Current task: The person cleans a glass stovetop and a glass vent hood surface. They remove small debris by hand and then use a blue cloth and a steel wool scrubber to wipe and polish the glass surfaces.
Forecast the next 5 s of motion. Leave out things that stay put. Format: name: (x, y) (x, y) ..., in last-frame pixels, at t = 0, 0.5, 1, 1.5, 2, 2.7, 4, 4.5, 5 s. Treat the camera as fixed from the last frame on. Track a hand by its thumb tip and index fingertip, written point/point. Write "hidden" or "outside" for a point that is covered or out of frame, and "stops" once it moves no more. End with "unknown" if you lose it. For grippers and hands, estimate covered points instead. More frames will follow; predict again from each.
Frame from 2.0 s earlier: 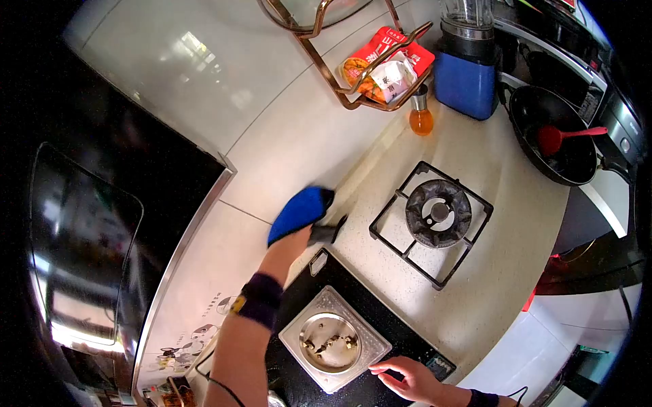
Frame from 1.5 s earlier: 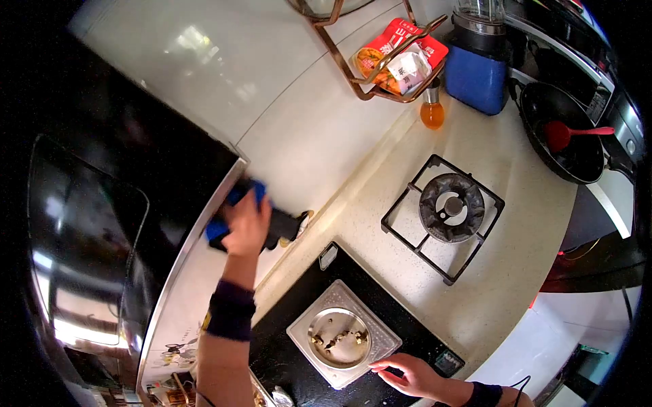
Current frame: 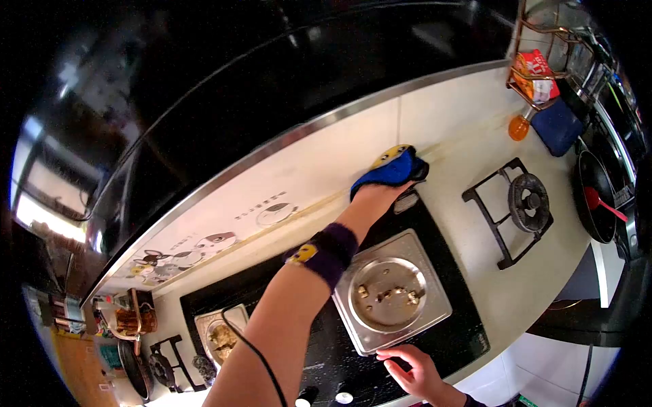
blue and dark gray cloth: (392, 171) (222, 261) (165, 290) (247, 246) (258, 285) (205, 255) (147, 281) (114, 269) (149, 300)
left hand: (398, 189)/(409, 174) (232, 271)/(231, 250) (170, 299)/(174, 288) (261, 259)/(264, 241) (250, 276)/(245, 246) (206, 355)/(205, 341) (186, 374)/(186, 366) (179, 368)/(172, 355) (201, 376)/(193, 365)
right hand: (385, 364)/(381, 353) (279, 384)/(270, 373) (248, 397)/(238, 386) (273, 390)/(265, 381) (259, 311)/(264, 275) (214, 268)/(196, 271) (153, 289)/(141, 291) (121, 276)/(111, 273) (156, 301)/(146, 303)

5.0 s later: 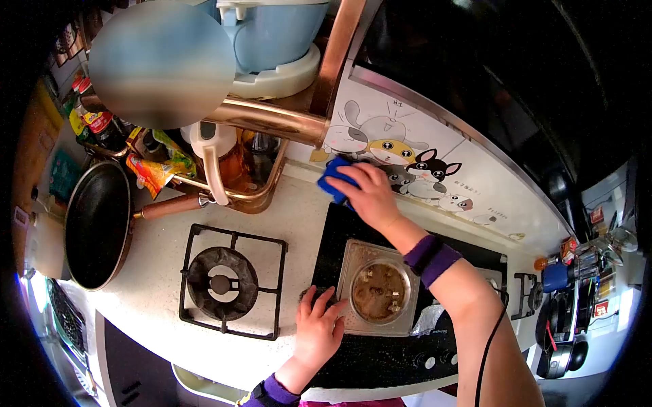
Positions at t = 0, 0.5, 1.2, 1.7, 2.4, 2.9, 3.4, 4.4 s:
blue and dark gray cloth: (338, 180) (338, 183) (352, 185) (431, 223) (291, 209) (290, 210) (295, 220) (322, 248)
left hand: (339, 321)/(345, 302) (337, 320)/(342, 306) (336, 321)/(343, 307) (330, 321)/(341, 307) (329, 327)/(339, 316) (332, 332)/(343, 321) (335, 341)/(348, 330) (325, 360)/(344, 351)
right hand: (352, 191)/(331, 179) (333, 194)/(317, 184) (347, 197)/(330, 188) (433, 233)/(428, 211) (287, 212)/(275, 192) (296, 219)/(284, 200) (302, 226)/(289, 213) (326, 266)/(315, 244)

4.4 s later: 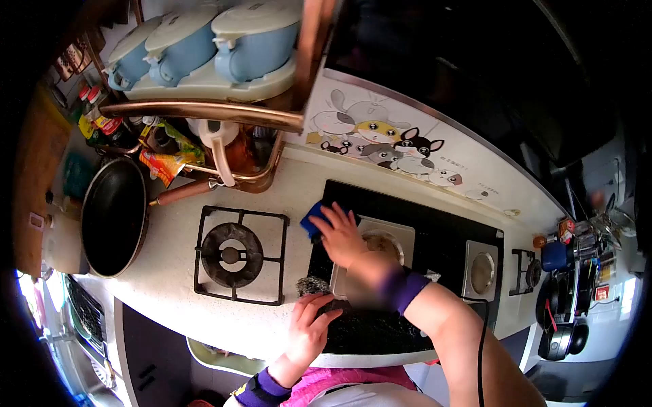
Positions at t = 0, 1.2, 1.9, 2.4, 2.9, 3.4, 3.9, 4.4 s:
blue and dark gray cloth: (320, 221) (351, 319) (371, 312) (361, 272) (368, 293) (372, 325) (347, 302) (400, 307)
steel wool scrubber: (312, 289) (312, 310) (308, 315) (328, 313) (322, 310) (319, 309) (307, 305) (342, 315)
left hand: (322, 321)/(338, 311) (320, 338)/(337, 332) (313, 342)/(330, 335) (331, 341)/(349, 335) (325, 335)/(342, 330) (325, 335)/(341, 329) (313, 332)/(330, 324) (343, 340)/(360, 336)
right hand: (324, 237)/(313, 217) (353, 340)/(345, 322) (365, 331)/(363, 316) (351, 285)/(354, 266) (362, 308)/(360, 288) (371, 338)/(362, 325) (342, 325)/(337, 308) (396, 321)/(399, 305)

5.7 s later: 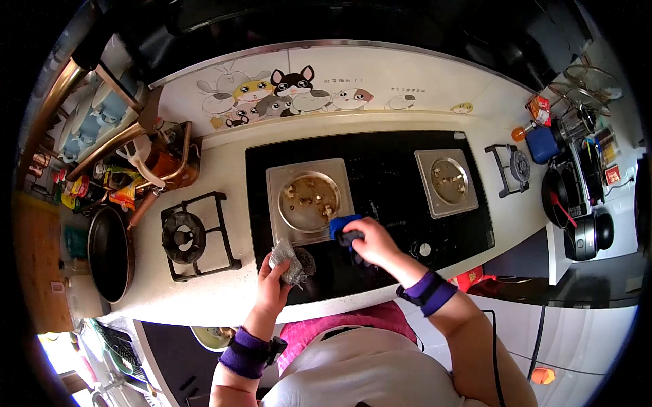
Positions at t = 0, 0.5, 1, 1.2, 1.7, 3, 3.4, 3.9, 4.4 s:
blue and dark gray cloth: (347, 232) (277, 163) (323, 150) (370, 150) (387, 196) (421, 140) (402, 159) (447, 135) (471, 161)
silver scouring cloth: (287, 261) (280, 275) (307, 263) (324, 252) (335, 252) (353, 247) (362, 250) (421, 213) (449, 221)
steel wool scrubber: (301, 264) (295, 274) (323, 258) (342, 251) (355, 253) (374, 245) (380, 251) (436, 215) (465, 223)
left hand: (285, 261)/(283, 248) (278, 277)/(273, 264) (308, 260)/(301, 248) (326, 252)/(319, 239) (340, 252)/(334, 238) (360, 244)/(353, 231) (367, 249)/(363, 236) (429, 213)/(416, 200) (458, 220)/(449, 206)
right hand: (358, 241)/(347, 230) (286, 174)/(271, 164) (318, 172)/(317, 149) (359, 163)/(364, 142) (389, 215)/(381, 195) (410, 143)/(423, 127) (389, 173)/(395, 148) (441, 143)/(447, 125) (465, 170)/(474, 154)

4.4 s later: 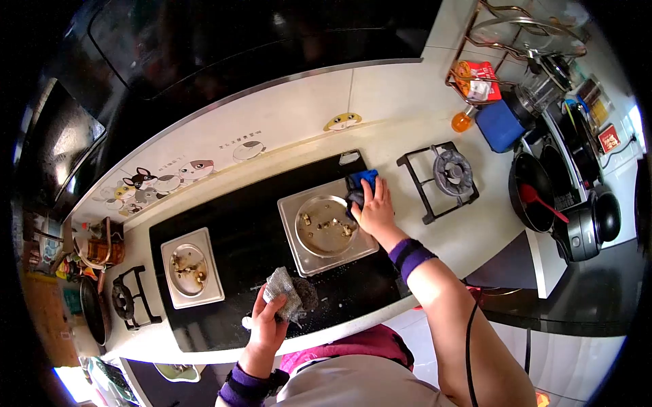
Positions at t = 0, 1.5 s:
silver scouring cloth: (283, 294) (272, 307)
steel wool scrubber: (303, 296) (291, 309)
left hand: (281, 297)/(278, 278) (273, 311)/(268, 294)

